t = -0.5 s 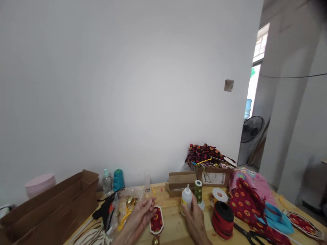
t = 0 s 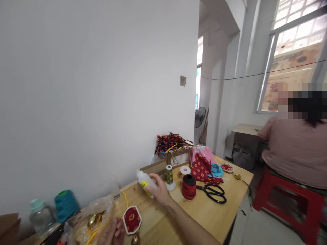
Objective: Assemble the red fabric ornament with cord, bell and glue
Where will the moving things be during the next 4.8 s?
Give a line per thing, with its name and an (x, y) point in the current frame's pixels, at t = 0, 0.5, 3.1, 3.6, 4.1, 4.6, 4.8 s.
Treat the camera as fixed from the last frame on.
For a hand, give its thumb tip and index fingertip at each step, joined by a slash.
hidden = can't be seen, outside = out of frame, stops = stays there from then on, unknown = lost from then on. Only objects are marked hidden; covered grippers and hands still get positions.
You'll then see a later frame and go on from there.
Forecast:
white glue bottle with yellow label: (147, 183) (148, 188) (139, 198) (136, 198) (142, 194) (138, 198) (136, 199)
right hand: (147, 189)/(150, 177) (151, 193)/(155, 183) (133, 208)/(138, 198) (132, 210)/(136, 200) (136, 205)/(140, 193) (131, 212)/(137, 198) (131, 212)/(136, 195)

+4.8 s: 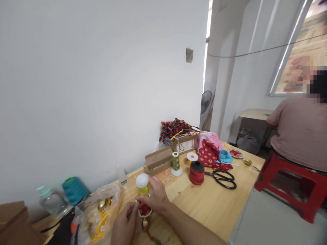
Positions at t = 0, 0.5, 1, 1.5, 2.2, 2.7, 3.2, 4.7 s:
white glue bottle with yellow label: (143, 185) (142, 187) (148, 179) (144, 183) (142, 184) (142, 184) (145, 187) (153, 178)
right hand: (138, 198)/(142, 182) (138, 199)/(140, 184) (143, 189)/(146, 181) (141, 194)/(144, 182) (140, 195)/(142, 187) (139, 197)/(141, 188) (140, 197)/(142, 184) (152, 176)/(151, 177)

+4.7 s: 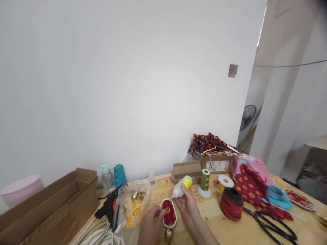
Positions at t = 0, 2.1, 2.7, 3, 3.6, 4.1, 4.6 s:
left hand: (166, 208)/(166, 216) (166, 212)/(167, 220) (163, 206)/(166, 217) (160, 205)/(163, 214) (159, 205)/(162, 214) (160, 205)/(161, 211) (162, 205)/(162, 213)

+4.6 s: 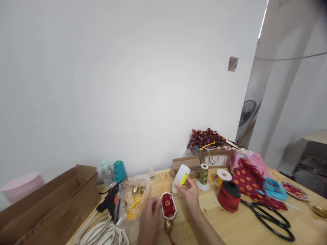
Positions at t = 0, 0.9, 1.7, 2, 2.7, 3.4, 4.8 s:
white glue bottle with yellow label: (181, 178) (183, 177) (186, 176) (185, 176) (185, 177) (184, 177) (172, 182)
left hand: (162, 199)/(162, 206) (164, 201)/(164, 206) (165, 203)/(166, 206) (165, 203)/(166, 206) (165, 203)/(167, 207) (166, 206)/(167, 210) (165, 213)/(168, 216)
right hand: (176, 183)/(179, 174) (179, 181)/(181, 172) (181, 179)/(184, 171) (181, 179)/(183, 171) (180, 180)/(183, 171) (179, 180)/(181, 173) (165, 193)/(170, 176)

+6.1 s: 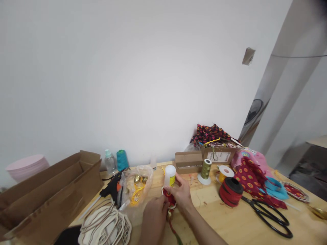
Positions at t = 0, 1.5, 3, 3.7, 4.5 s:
white glue bottle with yellow label: (170, 177) (179, 175) (174, 178) (180, 175) (187, 173)
left hand: (166, 202)/(168, 205) (169, 200)/(169, 205) (168, 201)/(169, 207) (168, 201)/(169, 207) (170, 193)/(172, 192)
right hand: (165, 187)/(169, 170) (173, 180)/(176, 172) (168, 185)/(171, 177) unknown

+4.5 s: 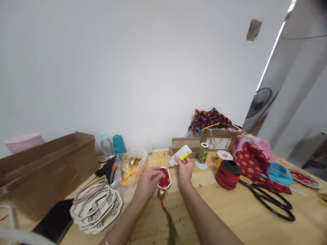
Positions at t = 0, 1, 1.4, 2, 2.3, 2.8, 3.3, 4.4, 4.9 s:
left hand: (162, 174)/(165, 174) (160, 177)/(165, 172) (160, 178)/(165, 174) (160, 178)/(165, 173) (161, 178)/(166, 175) (161, 178)/(165, 172) (161, 178)/(166, 175) (181, 166)/(176, 180) unknown
right hand: (176, 155)/(178, 155) (179, 153)/(180, 153) (179, 153)/(181, 154) (179, 154)/(181, 153) (179, 153)/(181, 153) (183, 152)/(184, 154) (183, 153)/(184, 154) (186, 148)/(178, 149) (191, 151)/(181, 151)

